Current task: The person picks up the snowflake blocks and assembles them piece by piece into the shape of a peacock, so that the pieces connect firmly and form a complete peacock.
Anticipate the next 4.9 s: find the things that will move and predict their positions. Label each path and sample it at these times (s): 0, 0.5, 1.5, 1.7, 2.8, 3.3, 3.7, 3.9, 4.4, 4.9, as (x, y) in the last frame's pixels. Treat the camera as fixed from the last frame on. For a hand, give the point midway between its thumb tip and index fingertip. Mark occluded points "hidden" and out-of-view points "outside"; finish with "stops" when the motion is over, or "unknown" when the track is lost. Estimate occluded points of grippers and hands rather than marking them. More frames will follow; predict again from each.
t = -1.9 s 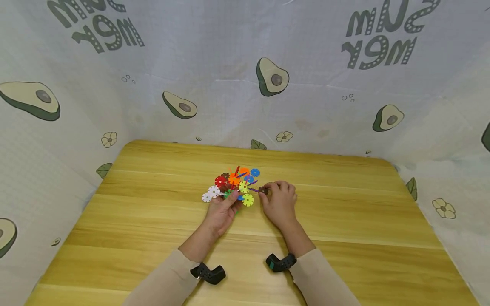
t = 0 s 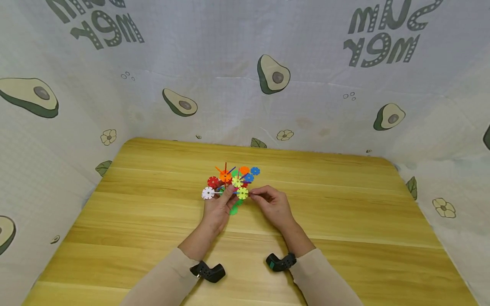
multicolored snowflake block assembly: (228, 183) (222, 180) (229, 182) (230, 182) (230, 182) (220, 177) (228, 182) (238, 191) (247, 205) (245, 205)
brown snowflake block: (253, 194) (246, 186) (254, 193) hidden hidden (243, 188) (249, 202) (248, 217) (238, 232) (237, 232)
green snowflake block: (238, 203) (237, 203) (258, 185) (256, 187) (251, 191) (242, 182) (250, 197) (251, 211) (244, 229) (243, 228)
green snowflake block: (234, 211) (234, 211) (234, 211) (234, 211) (234, 211) (232, 208) (240, 200) (246, 195) (257, 184) (256, 186)
left hand: (239, 183) (231, 180) (241, 184) (243, 185) (242, 185) (226, 179) (234, 182) (241, 186) (247, 188) (249, 192)
right hand: (260, 196) (247, 202) (270, 186) (268, 188) (263, 190) (240, 208) (256, 201) (266, 192) (271, 184) (269, 186)

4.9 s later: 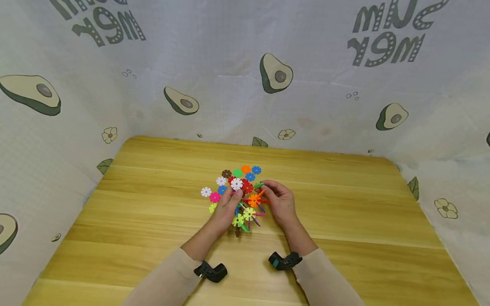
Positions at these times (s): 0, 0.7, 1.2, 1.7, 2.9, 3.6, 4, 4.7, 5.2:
green snowflake block: (244, 228) (244, 230) (243, 232) (244, 233) (239, 224) (236, 224) (234, 224) (236, 227) (238, 222)
blue snowflake block: (250, 177) (250, 177) (250, 177) (250, 177) (258, 186) (258, 182) (256, 185) (256, 187) (253, 182)

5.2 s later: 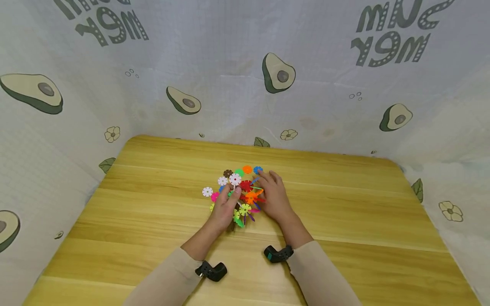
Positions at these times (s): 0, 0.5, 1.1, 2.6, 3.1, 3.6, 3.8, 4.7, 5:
multicolored snowflake block assembly: (244, 199) (246, 203) (248, 206) (245, 207) (238, 189) (220, 171) (218, 170) (243, 198) (248, 213)
brown snowflake block: hidden hidden hidden hidden (245, 218) hidden hidden (233, 229) (228, 238)
green snowflake block: (240, 223) (237, 227) (237, 229) (233, 228) (249, 212) hidden hidden (239, 224) (236, 237)
green snowflake block: (257, 189) (260, 195) (263, 199) (260, 202) (238, 179) (215, 155) (210, 155) (254, 184) (265, 206)
blue snowflake block: (255, 182) (258, 186) (262, 192) (261, 194) (240, 167) (207, 155) (202, 156) (250, 178) (265, 199)
blue snowflake block: (258, 170) (262, 182) (261, 182) (257, 187) (233, 167) (202, 159) (197, 160) (245, 176) (260, 194)
purple snowflake block: hidden hidden hidden hidden hidden (229, 199) (233, 203) (268, 176) (258, 179)
left hand: (248, 191) (252, 195) (254, 196) (250, 191) (242, 182) (225, 170) (225, 170) (247, 186) (258, 200)
right hand: (266, 186) (269, 180) (271, 181) (267, 186) (275, 175) (242, 200) (239, 206) (273, 175) (268, 177)

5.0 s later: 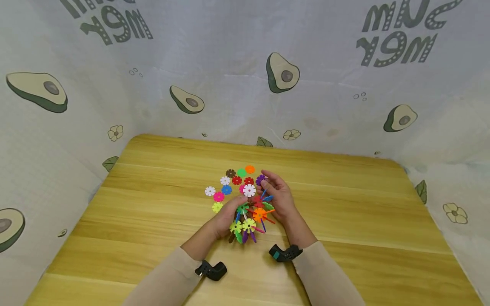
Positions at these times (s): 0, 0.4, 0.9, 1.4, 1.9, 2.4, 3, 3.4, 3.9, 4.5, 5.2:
green snowflake block: (268, 207) (268, 210) (268, 212) (264, 201) (263, 198) (265, 202) (266, 205) stops
blue snowflake block: (268, 199) (270, 203) (270, 205) (265, 194) (261, 190) (263, 194) (266, 198) stops
purple snowflake block: (261, 179) (259, 183) (258, 186) (248, 178) (243, 175) (249, 177) (253, 179) stops
pink snowflake block: (242, 189) (242, 189) (242, 189) hidden hidden hidden (259, 182) stops
left hand: (261, 200) (263, 201) (262, 201) (256, 194) (249, 192) (255, 198) stops
right hand: (272, 177) (270, 181) (267, 184) (266, 180) (256, 193) (264, 192) (271, 182) (270, 183) (270, 182) (271, 184) (267, 186)

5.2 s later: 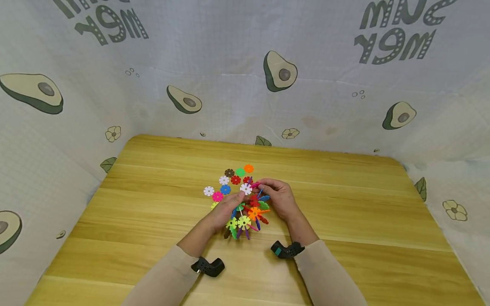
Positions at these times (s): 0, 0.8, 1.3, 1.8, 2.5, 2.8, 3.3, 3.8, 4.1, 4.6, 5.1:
multicolored snowflake block assembly: (247, 211) (246, 198) (248, 190) (289, 190) (314, 194) stops
brown snowflake block: (227, 234) (237, 228) (260, 220) (296, 217) (323, 220) stops
green snowflake block: (234, 233) (243, 224) (262, 213) (301, 212) (326, 214) stops
green snowflake block: (263, 206) (259, 188) (253, 177) (294, 174) hidden hidden hidden hidden hidden hidden hidden
purple snowflake block: (250, 180) (237, 175) (229, 172) (270, 171) (295, 176) stops
pink snowflake block: (256, 184) (236, 170) (236, 171) (276, 171) (302, 176) stops
yellow snowflake block: (214, 206) hidden hidden hidden (218, 208) (227, 211) (242, 200) (246, 195) (245, 195) (243, 198) (242, 199)
pink snowflake block: (217, 196) (217, 196) (217, 196) (217, 196) (219, 198) (222, 200) (222, 199) (190, 240) (190, 240) (190, 240) (198, 228)
left hand: (256, 195) (246, 186) (252, 193) (256, 190) (225, 211) (232, 212) (241, 201) (228, 201) (210, 221) (211, 200) (204, 223)
right hand: (266, 185) (274, 175) (267, 176) (307, 174) (334, 174) (302, 173) (251, 201) (256, 196) (256, 196) (253, 198) (252, 199)

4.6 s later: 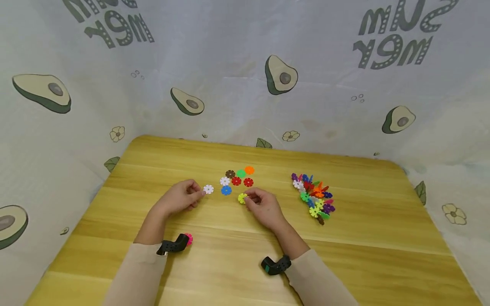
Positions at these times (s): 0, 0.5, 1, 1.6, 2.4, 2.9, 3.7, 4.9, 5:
yellow snowflake block: (243, 198) (242, 199) (265, 182) (255, 188) (249, 189) (247, 184) (240, 175) (244, 178) (244, 178)
pink snowflake block: (188, 240) (197, 223) (241, 206) (246, 189) (241, 188) (239, 184) (235, 182) (239, 186) (239, 186)
red snowflake block: (248, 182) (248, 182) (248, 182) (248, 182) (248, 182) (248, 182) (250, 193) stops
left hand: (211, 200) (204, 222) (251, 208) (255, 193) (252, 191) (248, 186) (245, 184) (248, 188) (248, 188)
right hand: (252, 198) (251, 199) (276, 182) (266, 188) (259, 193) (256, 187) (260, 194) stops

